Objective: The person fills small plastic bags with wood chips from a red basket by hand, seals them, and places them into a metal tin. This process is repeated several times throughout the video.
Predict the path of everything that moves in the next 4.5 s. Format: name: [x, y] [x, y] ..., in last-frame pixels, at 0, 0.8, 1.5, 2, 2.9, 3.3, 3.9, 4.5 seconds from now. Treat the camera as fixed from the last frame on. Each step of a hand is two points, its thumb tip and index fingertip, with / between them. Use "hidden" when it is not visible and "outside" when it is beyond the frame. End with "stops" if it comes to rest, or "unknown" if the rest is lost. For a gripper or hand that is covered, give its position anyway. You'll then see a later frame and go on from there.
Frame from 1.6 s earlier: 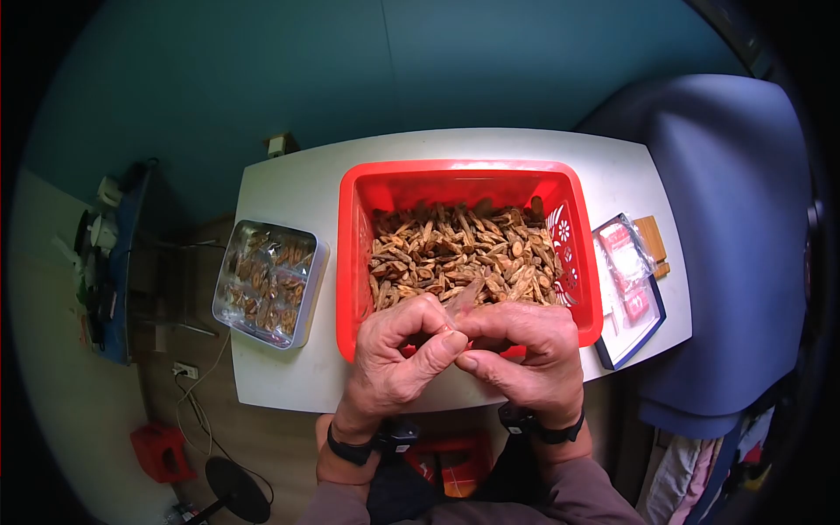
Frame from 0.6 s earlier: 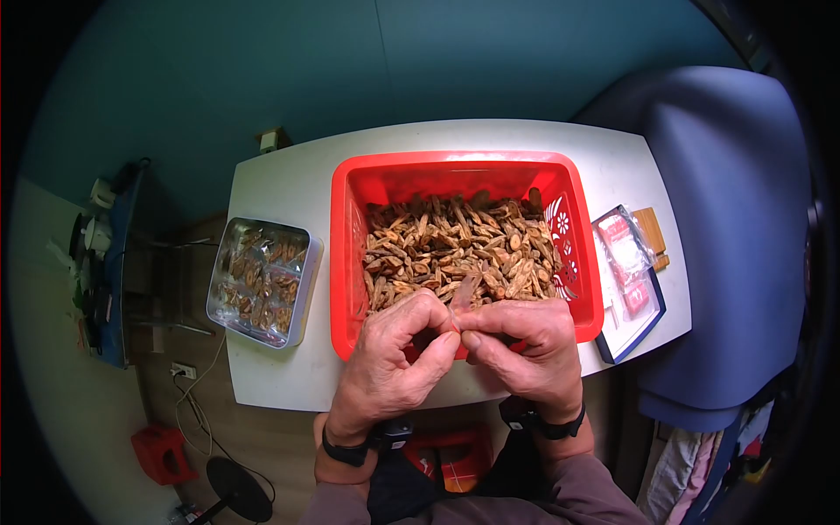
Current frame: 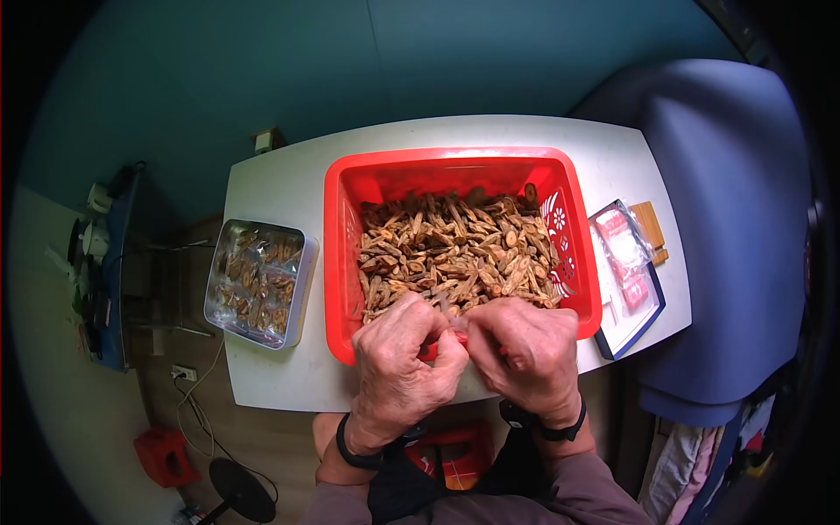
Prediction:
small clear zip bag: [454, 323] [468, 318] [482, 343] [479, 352] [462, 368] [480, 387] [483, 486] outside
left hand: [442, 330]/[437, 337] [451, 345]/[444, 350] [475, 343]/[500, 296] [491, 353]/[482, 323] [480, 398]/[464, 359] [487, 425]/[471, 374] [478, 519]/[478, 476] outside
right hand: [470, 327]/[475, 324] [482, 324]/[490, 321] [488, 335]/[505, 343] [493, 340]/[504, 339] [480, 391]/[458, 377] [487, 399]/[489, 387] [501, 502]/[475, 501] outside

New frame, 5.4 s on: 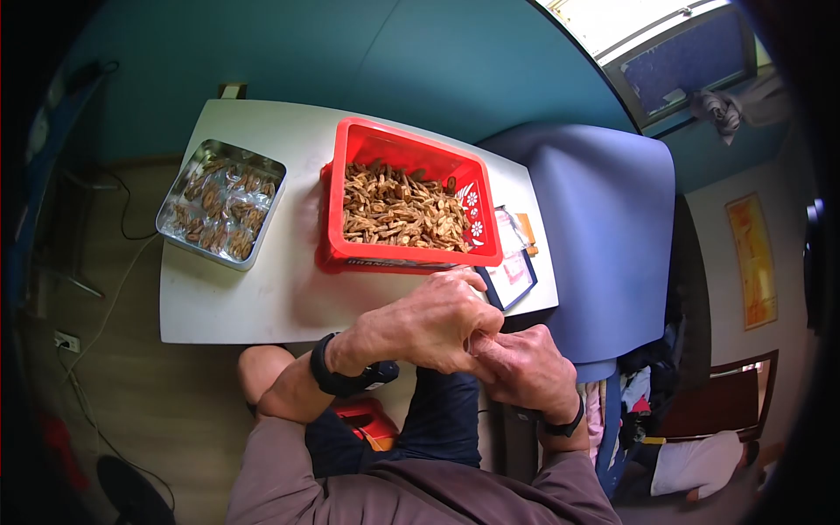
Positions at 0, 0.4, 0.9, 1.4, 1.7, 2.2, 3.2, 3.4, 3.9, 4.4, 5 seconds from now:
small clear zip bag: [471, 344] [477, 347] [484, 339] [505, 369] [504, 381] [500, 376] [509, 353] [515, 351] [517, 350] [519, 347] [502, 338]
left hand: [487, 364]/[469, 341] [484, 365]/[464, 336] [481, 362]/[482, 329] [497, 354]/[509, 345] [494, 357]/[515, 346] [485, 355]/[518, 331] [497, 342]/[523, 310] [496, 378]/[528, 332] [497, 366]/[525, 331] [496, 364]/[526, 324] [495, 348]/[507, 324]
right hand: [477, 364]/[468, 345] [482, 358]/[469, 344] [487, 347]/[489, 338] [508, 375]/[516, 368] [513, 390]/[522, 386] [505, 392]/[515, 377] [513, 368]/[499, 346] [513, 364]/[500, 340] [514, 379]/[506, 336] [521, 372]/[507, 338] [499, 372]/[510, 357]

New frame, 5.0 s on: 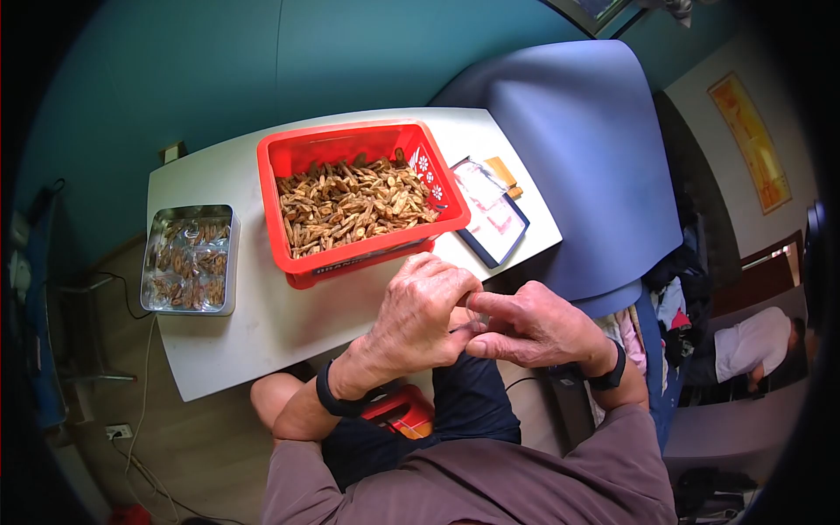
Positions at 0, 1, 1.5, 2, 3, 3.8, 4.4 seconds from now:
small clear zip bag: [470, 312] [448, 301] [442, 305] [429, 294] [231, 219] [205, 226] [269, 224]
left hand: [470, 322]/[472, 294] [460, 311]/[458, 293] [454, 326]/[452, 297] [442, 310]/[441, 290] [263, 221]/[248, 202] [235, 223]/[216, 207] [302, 220]/[281, 205]
right hand: [468, 354]/[484, 330] [472, 330]/[470, 312] [468, 332]/[474, 313] [458, 320]/[462, 299] [359, 211]/[351, 205] [329, 238]/[327, 227] [363, 205]/[359, 190]

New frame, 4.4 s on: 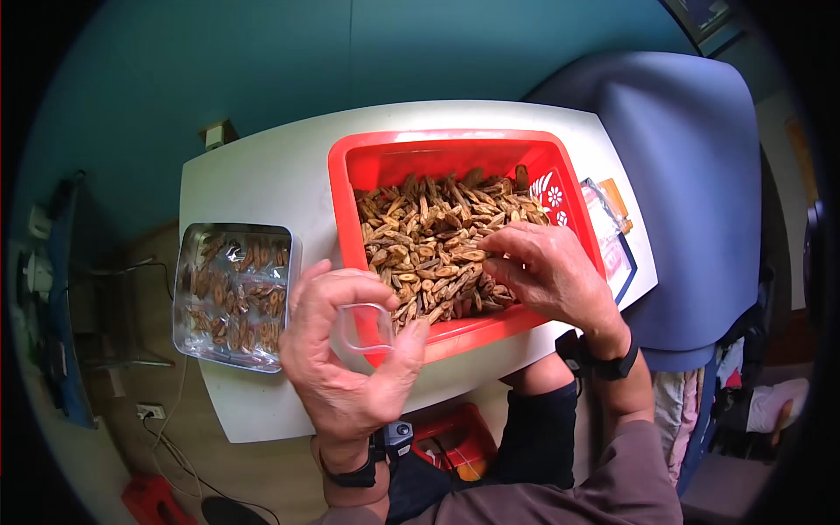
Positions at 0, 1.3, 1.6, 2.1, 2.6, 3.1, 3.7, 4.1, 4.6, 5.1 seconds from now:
small clear zip bag: [362, 329] [426, 311] [429, 309] [426, 311] [439, 319] [468, 317] [498, 313] [495, 311] [498, 313] [441, 305]
thin wood chip: [472, 255] [509, 266] [515, 260] [553, 250] [551, 267] [531, 300] [532, 304] [516, 302] [517, 303] [440, 304]
left hand: [418, 324]/[383, 301] [466, 310]/[443, 285] [462, 302]/[443, 283] [460, 306]/[441, 289] [463, 308]/[452, 295] [479, 317]/[476, 297] [499, 313]/[504, 291] [496, 313]/[506, 289] [501, 310]/[507, 288] [461, 296]/[454, 286]
right hand: [491, 269]/[487, 247] [526, 283]/[528, 261] [531, 274]/[537, 250] [567, 261]/[577, 237] [564, 277]/[578, 259] [547, 306]/[563, 291] [555, 315]/[562, 298] [536, 315]/[544, 299] [530, 317]/[538, 299] [555, 296]/[568, 281]

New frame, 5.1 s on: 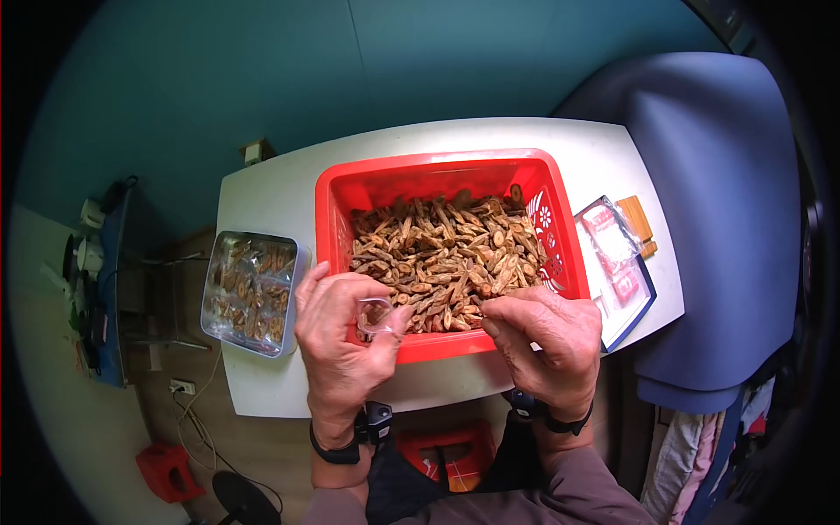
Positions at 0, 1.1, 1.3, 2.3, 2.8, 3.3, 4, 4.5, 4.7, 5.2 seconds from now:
small clear zip bag: [375, 316] [278, 316] [260, 317] [258, 316] [302, 323] [376, 326] [436, 327] [418, 333] [395, 331] [368, 325]
thin wood chip: [374, 315] [280, 316] [264, 317] [261, 317] [306, 324] [373, 325] [400, 329] [418, 331] [395, 332] [370, 331]
broad oval wood chip: hidden hidden hidden hidden [411, 284] [456, 296] [472, 319] [451, 297] [436, 300] [410, 315]
left hand: [400, 311]/[385, 301] [300, 304]/[273, 300] [283, 307]/[257, 302] [278, 306]/[256, 299] [328, 311]/[302, 305] [390, 319]/[370, 309] [444, 321]/[437, 303] [444, 328]/[427, 314] [436, 336]/[412, 315] [413, 328]/[398, 309]
right hand: [487, 321]/[494, 308] [472, 342]/[456, 335] [443, 315]/[437, 307] [372, 271]/[387, 257] [420, 270]/[436, 293] [478, 292]/[475, 276] [501, 320]/[510, 311] [477, 304]/[487, 292] [464, 309]/[468, 300] [443, 321]/[437, 315]

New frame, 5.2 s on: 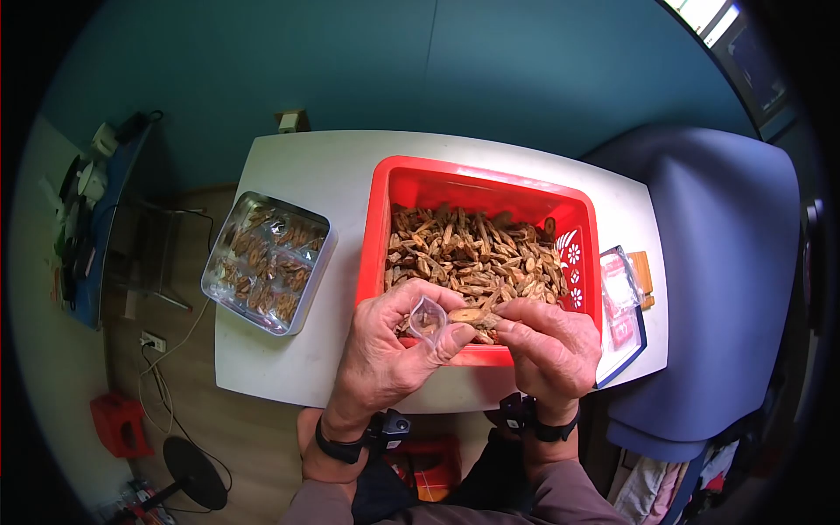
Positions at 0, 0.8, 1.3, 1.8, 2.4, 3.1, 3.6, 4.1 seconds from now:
small clear zip bag: [427, 320] [429, 323] [436, 322] [439, 327] [446, 327] [473, 330] stops
broad oval wood chip: [472, 318] [475, 313] [479, 315] [478, 312] [488, 313] [510, 331] [491, 333] [476, 335]
left hand: [476, 331]/[457, 310] [467, 330]/[454, 305] [471, 330]/[463, 304] [466, 327]/[463, 302] [471, 327]/[469, 302] [477, 333]/[488, 311] [474, 335]/[479, 320] [473, 337]/[472, 321]
right hand: [498, 329]/[503, 322] [494, 319]/[491, 296] [492, 326]/[496, 300] [491, 321]/[494, 296] [497, 323]/[500, 298] [517, 347]/[523, 318] [495, 346]/[496, 316] [481, 341]/[491, 322]

